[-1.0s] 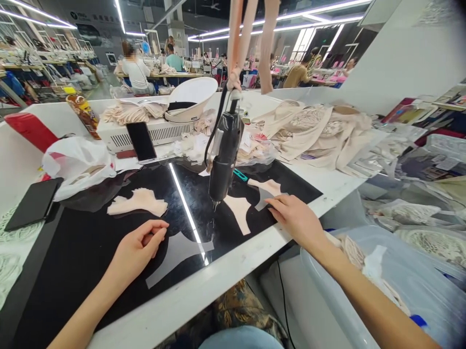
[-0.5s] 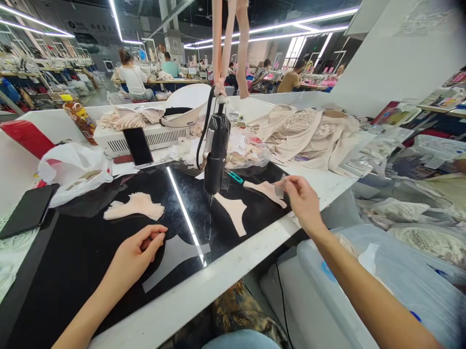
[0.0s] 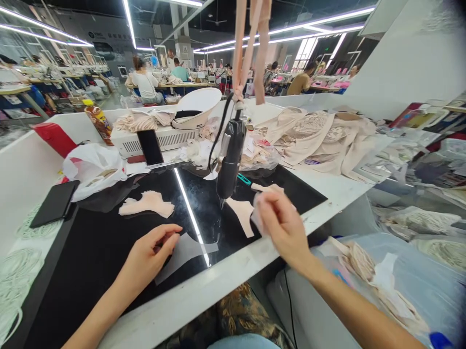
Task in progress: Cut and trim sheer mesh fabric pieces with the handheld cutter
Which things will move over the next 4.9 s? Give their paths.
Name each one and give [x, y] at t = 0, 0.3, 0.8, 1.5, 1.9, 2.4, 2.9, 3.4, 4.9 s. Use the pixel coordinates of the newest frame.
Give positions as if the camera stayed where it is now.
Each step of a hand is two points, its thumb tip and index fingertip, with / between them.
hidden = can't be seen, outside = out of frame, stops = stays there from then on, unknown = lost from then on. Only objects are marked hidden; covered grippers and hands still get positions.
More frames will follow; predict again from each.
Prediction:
sheer mesh fabric piece: [258, 213] [181, 255] [174, 256] [182, 242] [179, 241] [176, 252] [166, 263] [183, 253] [185, 249]
left hand: [178, 237]/[180, 232] [192, 262]/[193, 248] [178, 240]/[176, 246] [168, 230]/[161, 243] [166, 227]/[158, 241] [164, 226]/[161, 237] [159, 249]/[159, 255] [170, 234]/[179, 242] [182, 251]/[176, 262]
right hand: [261, 203]/[256, 203] [191, 248]/[182, 251] [186, 244]/[184, 236] [211, 240]/[218, 248] [212, 241]/[225, 253] [203, 261]/[218, 269] [212, 235]/[203, 245] [196, 246]/[200, 251] [201, 250]/[196, 246]

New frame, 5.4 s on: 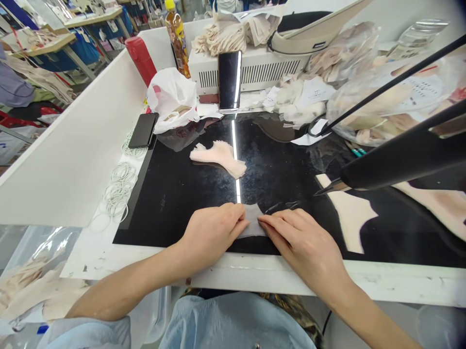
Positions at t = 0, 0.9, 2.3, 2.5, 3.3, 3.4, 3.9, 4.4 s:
black handheld electric cutter: [411, 152] [411, 152] [411, 152] [411, 152] [411, 152] [411, 152] [419, 126] [391, 133]
sheer mesh fabric piece: [253, 220] [253, 221] [256, 219] [256, 215] [267, 227] stops
sheer mesh fabric piece: [253, 224] [253, 225] [257, 224] [260, 223] [268, 229] stops
left hand: [245, 220]/[235, 225] [245, 222]/[234, 227] [249, 227]/[247, 230] [257, 234]/[257, 232] [267, 241]/[258, 230] [269, 244]/[258, 231] stops
right hand: [266, 225]/[261, 218] [268, 225]/[262, 219] [267, 225]/[262, 221] [266, 225]/[262, 221] [292, 226]/[288, 212] [317, 223]/[322, 202] [373, 131]/[418, 97] [314, 166]/[323, 117]

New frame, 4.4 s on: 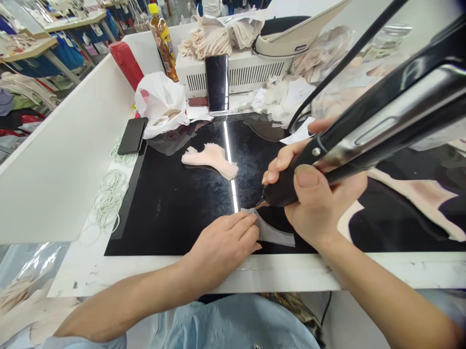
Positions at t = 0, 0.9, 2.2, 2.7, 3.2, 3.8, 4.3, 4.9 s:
black handheld electric cutter: [368, 131] [360, 125] [445, 166] outside outside outside outside outside
left hand: [263, 246]/[254, 234] [265, 246]/[255, 231] [260, 246]/[258, 230] [261, 243]/[262, 229] [283, 245]/[279, 229] [287, 245]/[281, 236] [278, 245]/[285, 241] [276, 246]/[284, 242]
right hand: [299, 166]/[305, 119] [278, 171]/[296, 132] [354, 191]/[394, 144] [432, 250]/outside [425, 255]/outside [412, 244]/[459, 186] [398, 238]/[454, 185] [405, 234]/outside

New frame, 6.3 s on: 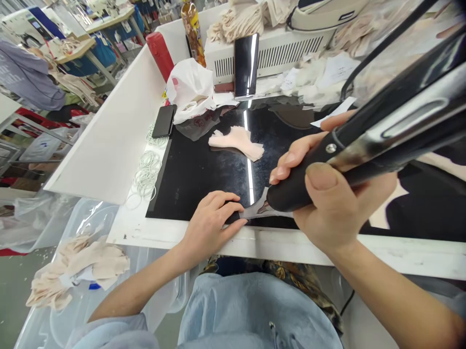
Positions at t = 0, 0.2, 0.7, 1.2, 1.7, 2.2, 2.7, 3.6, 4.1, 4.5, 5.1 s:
black handheld electric cutter: [375, 134] [361, 131] [356, 129] [353, 133] [349, 140] [347, 141] [348, 137] [346, 140] [345, 131] [346, 139] [376, 131]
left hand: [243, 219]/[243, 212] [244, 219]/[243, 210] [243, 217]/[243, 216] [245, 220]/[248, 217] [241, 216]/[244, 213] [236, 210]/[240, 216] [240, 212]/[236, 216] [237, 219]/[242, 217] [242, 223]/[248, 219] [230, 222]/[238, 216] [236, 218]/[247, 213]
right hand: [299, 171]/[323, 129] [289, 169]/[317, 132] [281, 170]/[306, 133] [280, 176]/[309, 150] [281, 180]/[309, 155] [277, 183]/[303, 155] [275, 182]/[306, 147] [281, 175]/[305, 150] [274, 175]/[300, 141] [275, 178]/[301, 136] [300, 177]/[341, 119]

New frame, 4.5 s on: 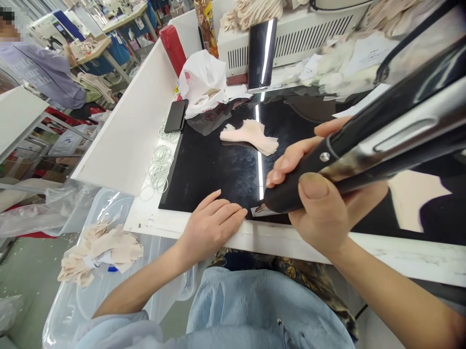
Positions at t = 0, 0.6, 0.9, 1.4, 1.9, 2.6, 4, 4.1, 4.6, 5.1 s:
black handheld electric cutter: [375, 138] hidden hidden [448, 95] [420, 112] [420, 132] outside outside hidden hidden
sheer mesh fabric piece: [261, 211] [261, 211] [261, 211] [261, 211] [261, 211] [261, 211] [284, 204] [283, 204] [273, 189] [275, 193]
sheer mesh fabric piece: [261, 212] [261, 212] [261, 212] [261, 212] [261, 212] [261, 212] [284, 206] [283, 206] [273, 191] [274, 195]
left hand: [238, 219]/[247, 213] [244, 215]/[256, 211] [260, 205]/[279, 188] [272, 217]/[294, 187] [275, 227]/[297, 185] [272, 233]/[293, 188] [268, 214]/[262, 214] [265, 210]/[261, 212] [258, 174]/[265, 170] [282, 220]/[285, 191]
right hand: [288, 179]/[320, 134] [317, 180]/[370, 116] [329, 141]/[439, 69] [343, 129]/[424, 70] [335, 144]/[413, 81] [328, 159]/[396, 103] [406, 132]/outside [400, 134]/outside [369, 137]/outside [346, 137]/[431, 102]

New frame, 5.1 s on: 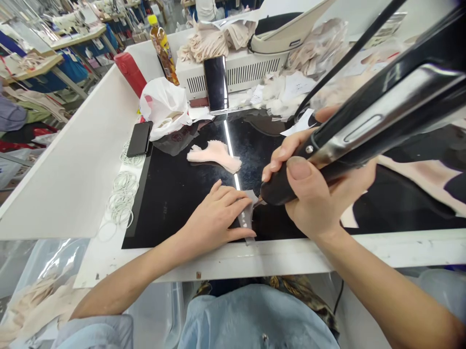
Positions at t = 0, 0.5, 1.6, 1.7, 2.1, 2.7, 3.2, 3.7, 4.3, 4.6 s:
black handheld electric cutter: [364, 126] [351, 145] [355, 132] [360, 136] [352, 141] [345, 163] [339, 168] [333, 196] [364, 177] [380, 152]
sheer mesh fabric piece: [246, 207] [246, 207] [246, 207] [246, 207] [246, 207] [246, 207] [246, 207] [246, 207] [248, 202] [253, 214]
left hand: [256, 234]/[255, 203] [249, 239]/[254, 204] [249, 242]/[253, 202] [249, 242]/[254, 203] [248, 243]/[254, 204] [248, 243]/[255, 205] [248, 243]/[255, 204] [247, 243]/[254, 207] [240, 211]/[244, 209] [247, 220]/[254, 222]
right hand: [281, 161]/[328, 133] [270, 177]/[317, 149] [281, 159]/[327, 141] [282, 163]/[325, 134] [277, 172]/[314, 132] [280, 188]/[314, 141] [276, 195]/[308, 150] [275, 216]/[308, 167] [318, 186]/[365, 139] [330, 160]/[388, 116]

